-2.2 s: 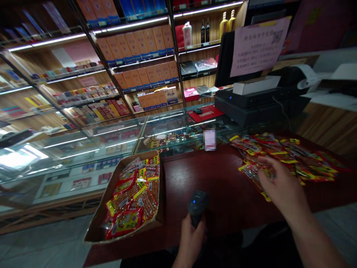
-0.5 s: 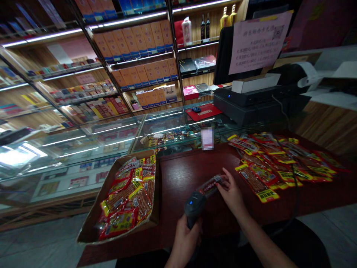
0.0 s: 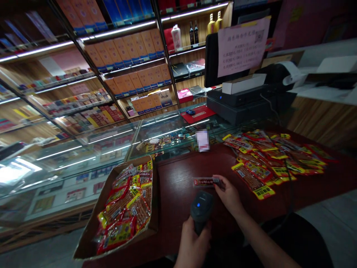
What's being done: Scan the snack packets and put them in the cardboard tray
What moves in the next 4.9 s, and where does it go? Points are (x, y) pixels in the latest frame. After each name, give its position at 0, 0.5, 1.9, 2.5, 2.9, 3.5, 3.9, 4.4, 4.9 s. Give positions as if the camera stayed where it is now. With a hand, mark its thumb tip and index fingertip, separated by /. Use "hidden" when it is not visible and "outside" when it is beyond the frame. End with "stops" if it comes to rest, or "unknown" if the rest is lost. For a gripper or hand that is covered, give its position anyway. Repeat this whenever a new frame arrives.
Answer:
black handheld barcode scanner: (201, 207) (197, 210) (190, 210) (196, 221) (190, 225) (181, 232) (184, 212) stops
yellow-ended snack packet: (252, 179) (252, 179) (241, 183) (213, 189) (213, 193) (139, 216) (139, 213) stops
small red snack packet: hidden hidden hidden hidden hidden hidden hidden (231, 177) (221, 180)
left hand: (210, 224)/(208, 227) (205, 223)/(203, 225) (199, 221)/(196, 225) (204, 239)/(202, 239) unknown
right hand: (215, 184)/(214, 177) (215, 185)/(216, 177) (242, 186)/(243, 178) (221, 193)/(208, 172) (215, 195)/(206, 173) (136, 211)/(136, 203) (206, 174)/(205, 165) (229, 181)/(230, 173) (224, 183)/(221, 180)

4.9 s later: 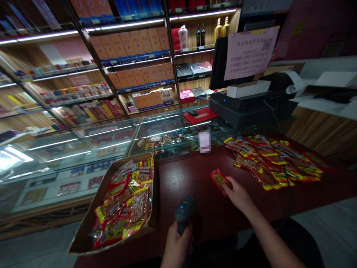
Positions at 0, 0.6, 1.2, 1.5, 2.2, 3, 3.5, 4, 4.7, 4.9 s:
small red snack packet: (220, 182) (201, 181) (182, 175) (144, 189) (142, 193) stops
yellow-ended snack packet: hidden hidden hidden hidden (232, 173) (208, 179) (207, 174) (207, 175) (204, 179) (177, 179)
left hand: (194, 222)/(190, 228) (194, 228)/(191, 232) (192, 224)/(190, 228) (192, 225)/(189, 229) (192, 223)/(189, 227) (193, 227)/(190, 229) (193, 227)/(190, 230) (201, 224)/(198, 228) (195, 220)/(192, 223) (193, 219)/(191, 223)
right hand: (224, 184)/(221, 181) (206, 186)/(204, 182) (184, 179)/(184, 175) (142, 192)/(140, 183) (227, 178)/(225, 170) (205, 181)/(206, 179) (207, 181)/(207, 179) (207, 183)/(207, 182) (203, 185)/(204, 184) (182, 182)/(181, 172)

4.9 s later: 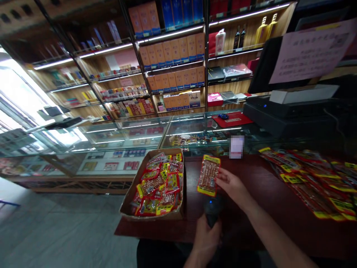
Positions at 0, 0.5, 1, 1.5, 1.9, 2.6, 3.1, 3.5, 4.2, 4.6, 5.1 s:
yellow-ended snack packet: (209, 176) (176, 160) hidden hidden hidden hidden hidden hidden hidden hidden hidden
left hand: (222, 219)/(219, 222) (219, 225)/(219, 222) (222, 219)/(218, 222) (227, 222)/(221, 224) (227, 221)/(221, 223) (227, 221)/(220, 223) (226, 219)/(220, 225) (226, 219)/(218, 225) (226, 218)/(218, 221) (228, 221)/(221, 225) (227, 221)/(220, 221)
right hand: (215, 179)/(213, 170) (176, 161)/(175, 154) (256, 193)/(252, 189) (280, 202)/(272, 195) (280, 203)/(271, 196) (277, 201)/(268, 196) (274, 201)/(267, 196) (268, 200)/(261, 197) stops

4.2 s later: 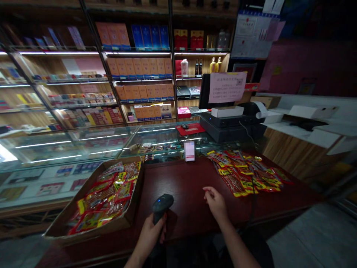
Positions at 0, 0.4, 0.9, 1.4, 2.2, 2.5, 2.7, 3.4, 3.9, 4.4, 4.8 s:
small clear snack packet: hidden hidden hidden hidden hidden hidden hidden hidden hidden (209, 163) (191, 192)
right hand: (206, 190)/(203, 189) (206, 190)/(204, 189) (206, 191)/(203, 189) (207, 191)/(203, 188) (207, 192)/(203, 189) (207, 192)/(204, 190) (207, 193)/(204, 189) (208, 193)/(205, 189) (227, 167)/(226, 162) (214, 169)/(214, 162) (195, 198)/(194, 184)

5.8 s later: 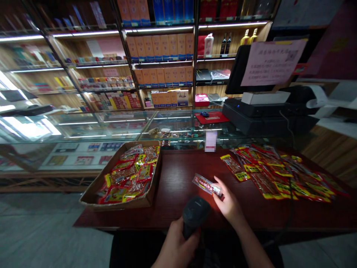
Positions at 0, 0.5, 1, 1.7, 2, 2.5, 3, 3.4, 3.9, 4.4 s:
black handheld barcode scanner: (195, 214) (195, 217) (190, 204) (176, 201) (178, 198) (182, 197) (184, 197) (184, 197) (195, 201) (201, 200)
small clear snack packet: (207, 185) (207, 185) (209, 185) (144, 153) hidden hidden hidden hidden hidden hidden
yellow-ended snack packet: (235, 167) (235, 167) (235, 167) (235, 167) (235, 167) (225, 178) (209, 186) (207, 191) (212, 182) (212, 181)
left hand: (201, 233)/(199, 235) (200, 235)/(199, 236) (193, 222)/(192, 220) (185, 208)/(184, 211) (186, 209)/(183, 213) (189, 209)/(185, 212) (191, 208)/(187, 211) (192, 207)/(188, 212) (203, 215)/(197, 218) (209, 215)/(203, 221)
right hand: (215, 193)/(215, 178) (215, 193)/(215, 178) (217, 191)/(216, 181) (144, 160)/(146, 151) (183, 167)/(181, 160) (220, 181)/(222, 178) (217, 186)/(217, 180) (214, 191)/(216, 174) (223, 185)/(224, 168) (223, 185)/(222, 169)

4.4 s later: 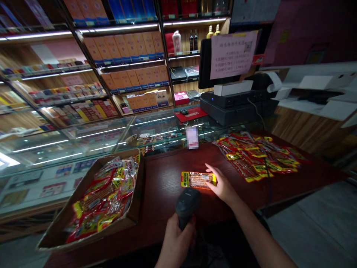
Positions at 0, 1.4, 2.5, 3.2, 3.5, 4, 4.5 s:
black handheld barcode scanner: (187, 204) (172, 206) (173, 202) (175, 202) (176, 204) (181, 205) (179, 205)
yellow-ended snack packet: (198, 179) (120, 171) hidden hidden hidden hidden hidden
small red snack packet: hidden hidden (208, 165) (218, 164) (213, 175) (199, 171) (199, 171)
small clear snack packet: hidden hidden (201, 158) (209, 159) (216, 160) stops
left hand: (196, 218)/(192, 227) (179, 215)/(178, 218) (181, 213)/(179, 216) (183, 214)/(181, 216) (184, 217)/(181, 219) (184, 221)/(184, 223) (184, 219)/(184, 221)
right hand: (209, 181)/(206, 165) (143, 168)/(141, 166) (211, 169)/(214, 163) (220, 167)/(222, 160) (218, 175)/(218, 172) (200, 176)/(198, 173) (202, 177)/(200, 173)

